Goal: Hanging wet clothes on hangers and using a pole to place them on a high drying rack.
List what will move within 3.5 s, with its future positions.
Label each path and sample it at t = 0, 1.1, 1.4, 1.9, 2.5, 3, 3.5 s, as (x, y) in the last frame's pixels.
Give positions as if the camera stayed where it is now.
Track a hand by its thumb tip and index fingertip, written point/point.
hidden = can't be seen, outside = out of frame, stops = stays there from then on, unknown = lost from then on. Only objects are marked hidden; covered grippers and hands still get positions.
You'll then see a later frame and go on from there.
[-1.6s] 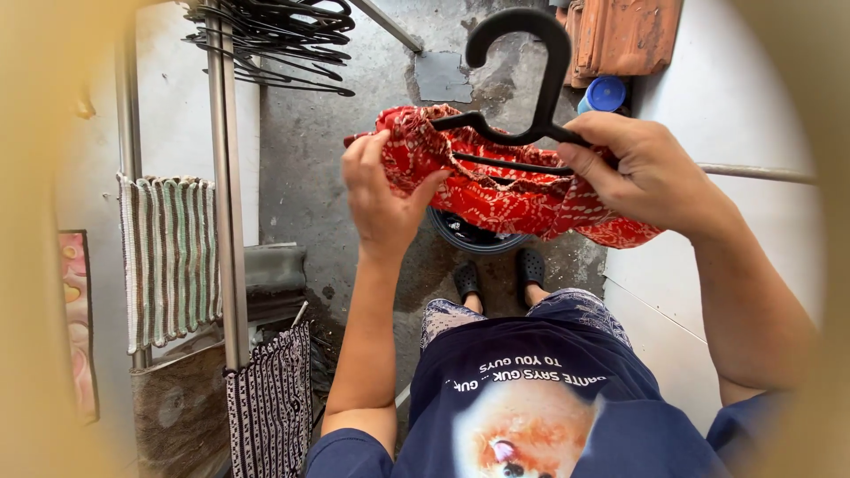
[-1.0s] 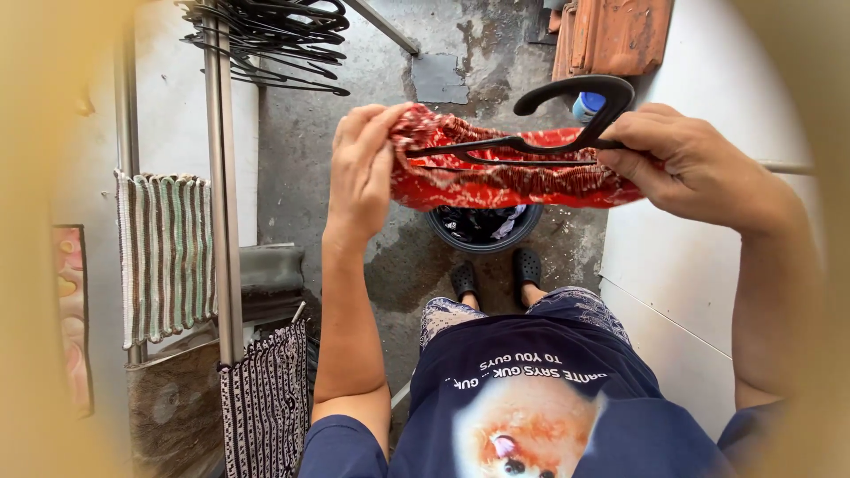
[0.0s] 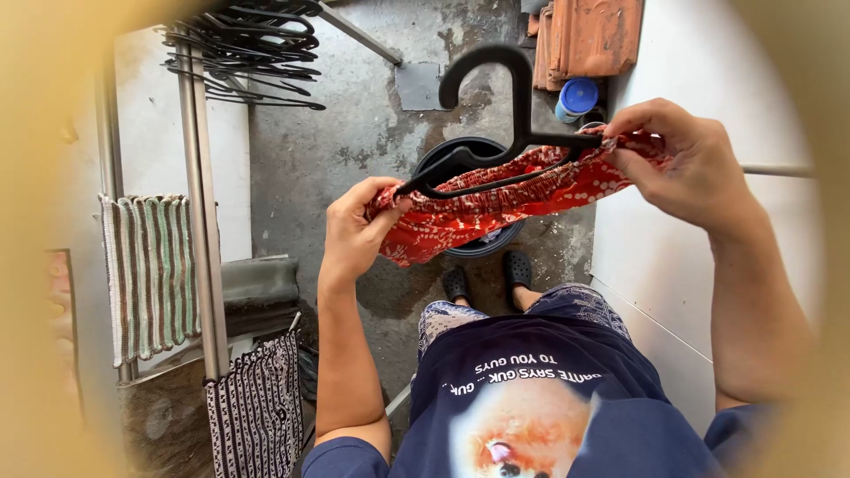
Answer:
red patterned shorts: (505, 202) (506, 146) (518, 137) (537, 149) (439, 176) (264, 325) outside
black plastic hanger: (515, 149) (500, 121) (519, 130) (542, 128) (396, 79) (154, 154) outside
long metal pole with black hooked tip: (773, 170) (773, 170) (731, 138) (739, 123) (541, 224) outside hidden
left hand: (407, 203)/(402, 185) (457, 229)/(445, 212) (482, 234)/(464, 209) (492, 235)/(477, 213) (321, 275)/(300, 251) (101, 431)/(96, 397) outside
right hand: (615, 153)/(614, 133) (613, 201)/(631, 199) (598, 186)/(630, 171) (578, 198)/(588, 183) (506, 220)/(513, 201) (394, 280)/(412, 276) (287, 333)/(290, 314)

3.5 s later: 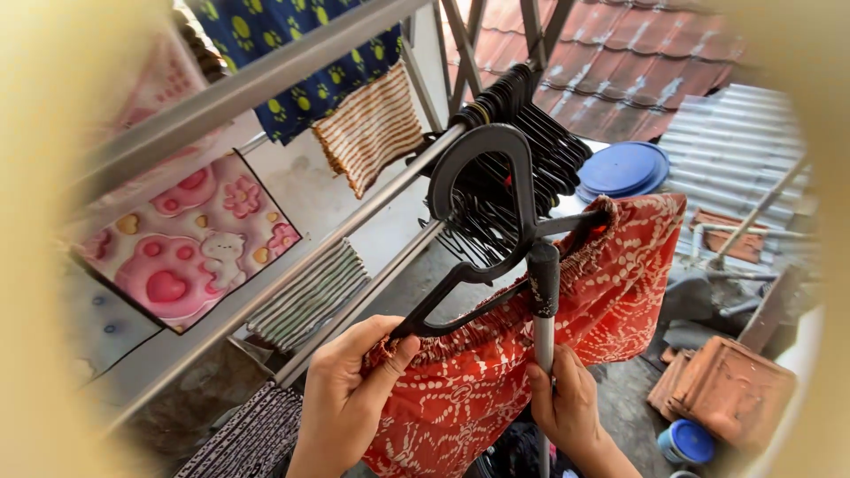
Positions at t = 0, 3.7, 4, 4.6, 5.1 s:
red patterned shorts: (511, 343) outside outside outside outside
long metal pole with black hooked tip: (545, 352) outside (87, 1) outside outside
left hand: (415, 342)/(411, 333) (282, 260)/(311, 232) (223, 220)/(257, 186) (139, 136)/(177, 96) (121, 126)/(162, 81)

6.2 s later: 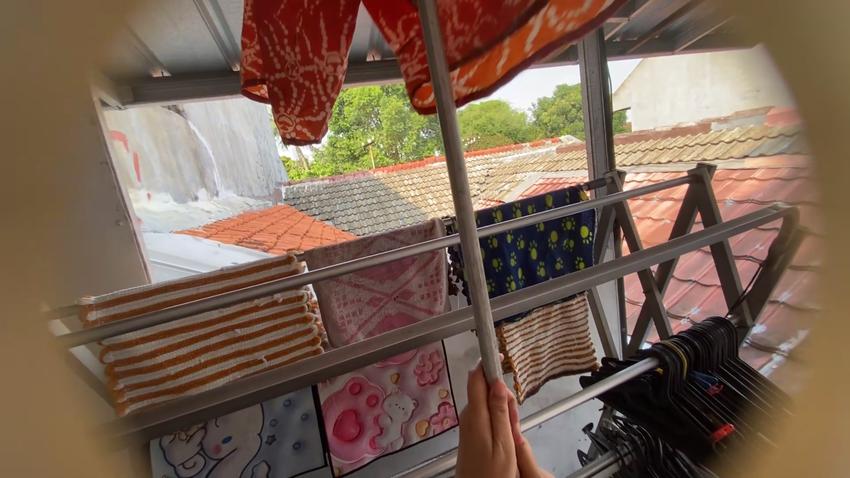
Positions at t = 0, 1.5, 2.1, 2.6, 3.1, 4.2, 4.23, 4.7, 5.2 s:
red patterned shorts: (398, 40) (377, 67) hidden hidden hidden hidden hidden hidden hidden
long metal pole with black hooked tip: (465, 226) (531, 266) (819, 367) (845, 410) outside outside outside outside outside
right hand: (505, 434)/(512, 400) outside outside/(844, 300) (828, 438)/(814, 414) outside outside outside outside outside

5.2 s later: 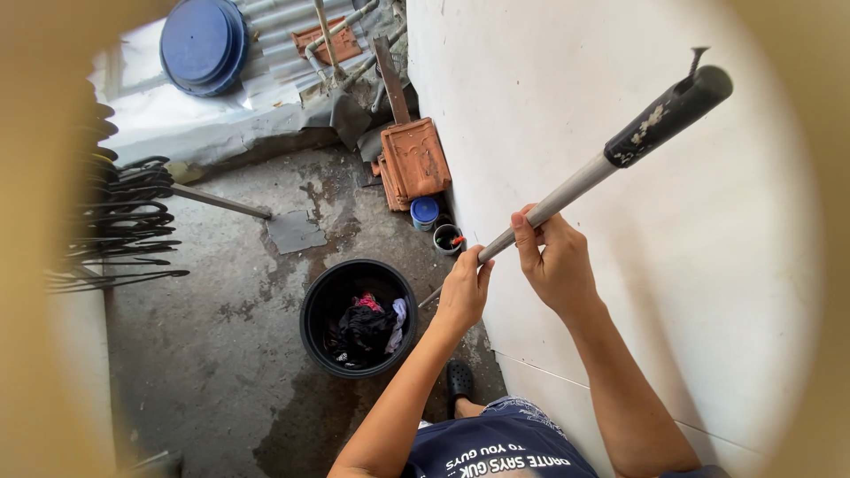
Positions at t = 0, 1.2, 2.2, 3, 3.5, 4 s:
long metal pole with black hooked tip: (558, 202) (537, 261) (543, 254) stops
left hand: (492, 263)/(482, 250) (487, 264)/(476, 243) (472, 271)/(458, 240) (363, 334)/(335, 317) (356, 337)/(331, 322) (371, 312)/(348, 298)
right hand: (514, 217)/(518, 223) (500, 256)/(500, 253) (480, 292)/(494, 279) (399, 358)/(405, 318) (382, 338)/(383, 305) (392, 318)/(391, 296)

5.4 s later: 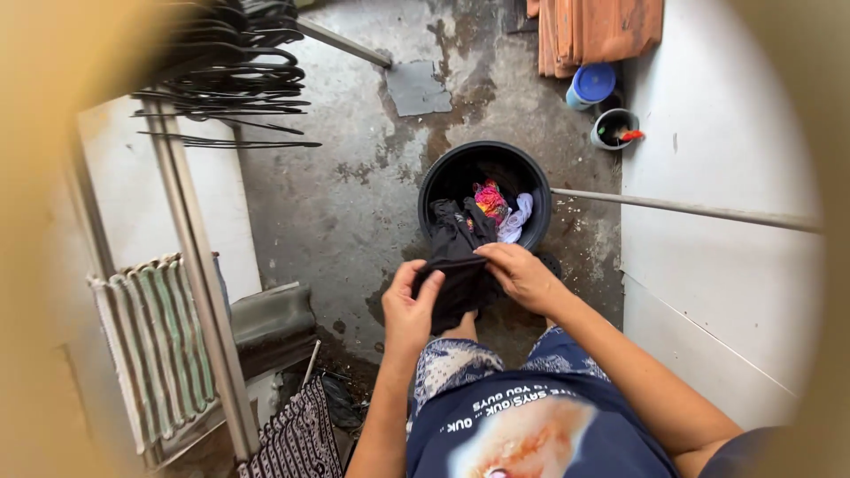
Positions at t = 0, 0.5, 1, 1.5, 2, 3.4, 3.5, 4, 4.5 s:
black T-shirt: (456, 266) (459, 252) (470, 267) (456, 256) (545, 238) (515, 191) (528, 169) (470, 187) (430, 229)
left hand: (442, 275)/(438, 267) (439, 262)/(398, 246) (444, 212)/(441, 211) (406, 239)/(398, 226) (455, 273)/(444, 255) (489, 294)/(454, 258) (480, 266)/(466, 245) (301, 251)/(292, 257) (226, 214)/(224, 208)
right hand: (487, 267)/(478, 252) (514, 236)/(513, 222) (481, 303)/(480, 260) (448, 268)/(429, 247) (611, 212)/(604, 178) (585, 123)/(509, 134) (637, 90)/(542, 100) (692, 30)/(658, 63) (548, 210)/(546, 188)

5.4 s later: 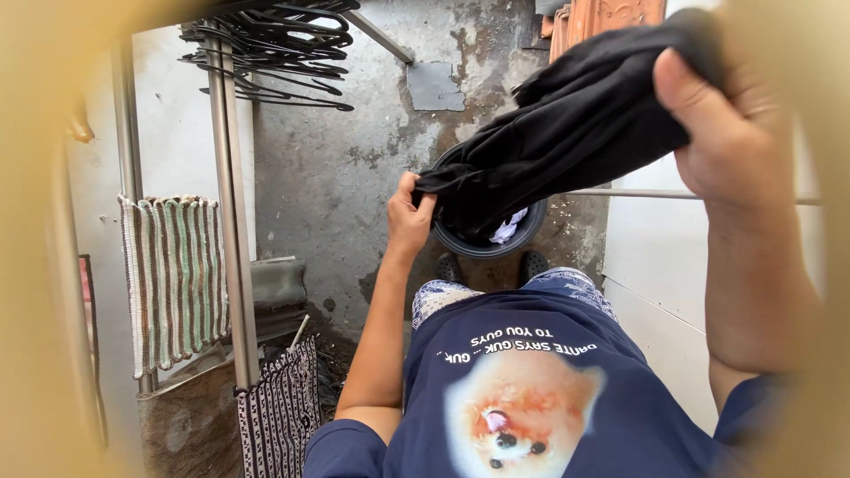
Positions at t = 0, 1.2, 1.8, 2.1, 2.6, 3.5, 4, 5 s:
black T-shirt: (558, 133) (506, 225) (528, 160) (508, 164) (498, 169) (461, 206) (515, 161) (512, 198)
left hand: (436, 190)/(429, 191) (453, 212)/(464, 178) (449, 203)/(427, 188) (407, 184)/(401, 173) (387, 184)/(384, 189) (444, 235)/(432, 197) (399, 166)/(406, 158) (387, 196)/(383, 182)
right hand: (657, 77)/(645, 62) (550, 219)/(527, 199) (611, 124)/(618, 96) (624, 92)/(616, 63) (623, 75)/(638, 53) (487, 201)/(484, 191) (615, 145)/(608, 124) (589, 158)/(583, 130)

